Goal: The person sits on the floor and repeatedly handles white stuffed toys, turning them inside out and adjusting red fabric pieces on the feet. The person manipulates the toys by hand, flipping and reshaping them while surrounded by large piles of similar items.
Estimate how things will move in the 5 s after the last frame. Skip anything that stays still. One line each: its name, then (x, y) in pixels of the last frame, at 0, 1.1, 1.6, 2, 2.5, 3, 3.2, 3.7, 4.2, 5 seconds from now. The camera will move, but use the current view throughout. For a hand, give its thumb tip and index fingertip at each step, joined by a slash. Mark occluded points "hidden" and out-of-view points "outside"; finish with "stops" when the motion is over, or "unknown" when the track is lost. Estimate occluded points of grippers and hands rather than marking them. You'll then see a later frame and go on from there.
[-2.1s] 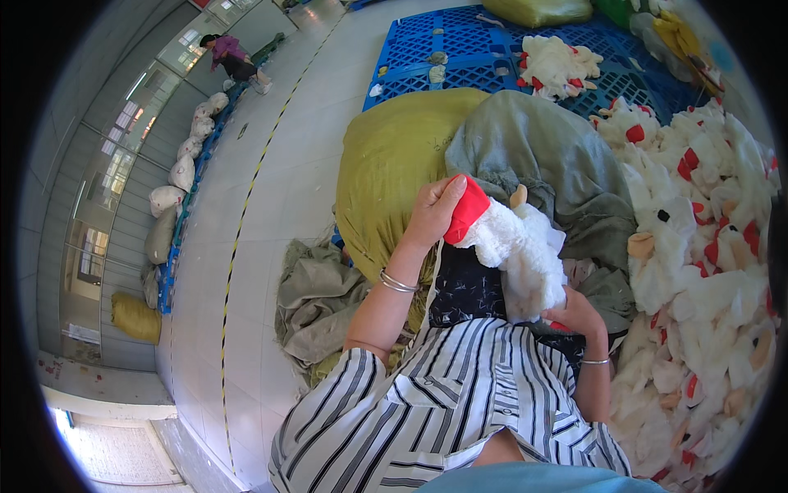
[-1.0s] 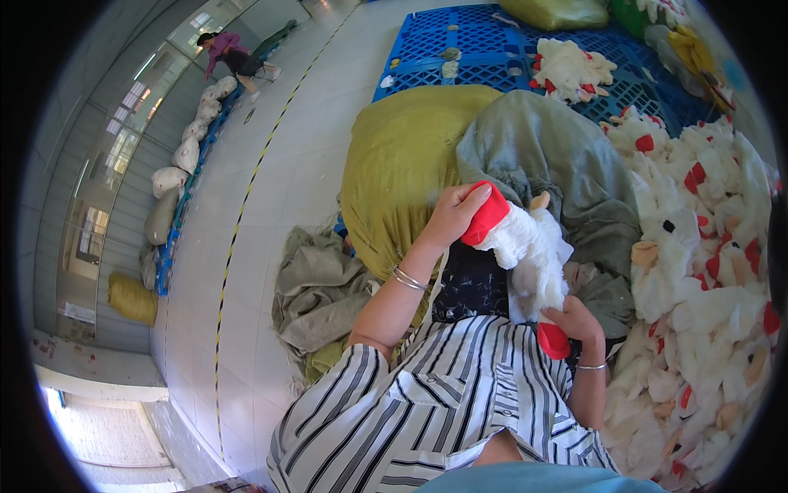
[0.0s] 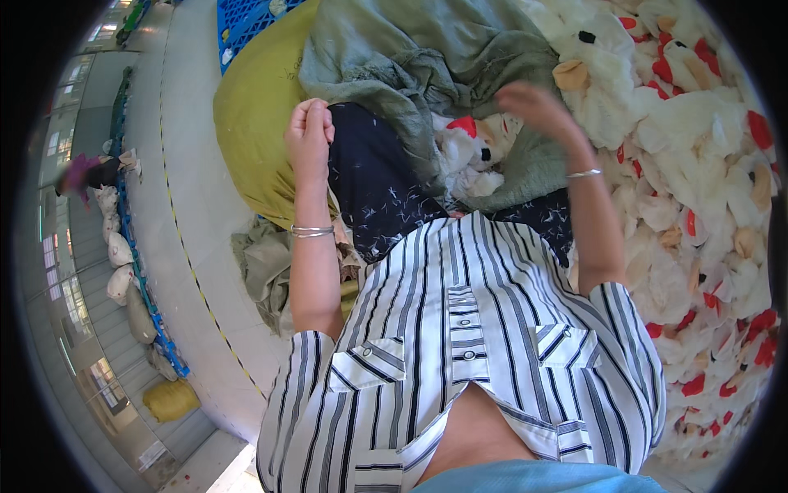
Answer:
white plush toy skin with red feet: (465, 153) (475, 172) (474, 165) (478, 136) (521, 87) (342, 346) stops
left hand: (317, 102)/(326, 106) (318, 135)/(315, 138) (320, 126)/(316, 131) (331, 118)/(325, 121) (363, 113)/(352, 110) unknown
right hand: (502, 108)/(497, 102) (456, 162)/(450, 139) (470, 169)/(464, 160) (507, 121)/(503, 100) (609, 98)/(607, 77) unknown

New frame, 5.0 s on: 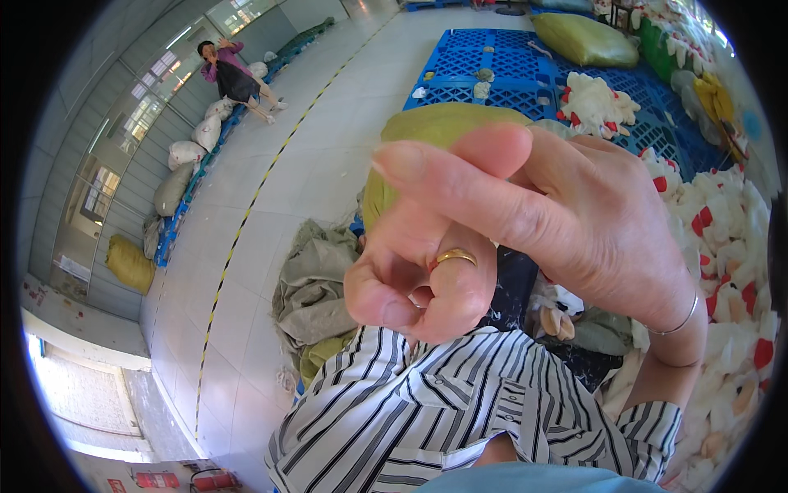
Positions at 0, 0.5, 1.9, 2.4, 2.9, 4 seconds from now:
left hand: (398, 314)/(512, 125) (418, 310)/(511, 135) (221, 171)/(198, 163) (206, 133)/(159, 136) (341, 136)/(318, 71) (427, 179)/(440, 121)
right hand: (504, 274)/(434, 162) (519, 238)/(424, 175) (524, 295)/(519, 282) (525, 295)/(521, 280) (456, 171)/(382, 106) (486, 243)/(436, 195)

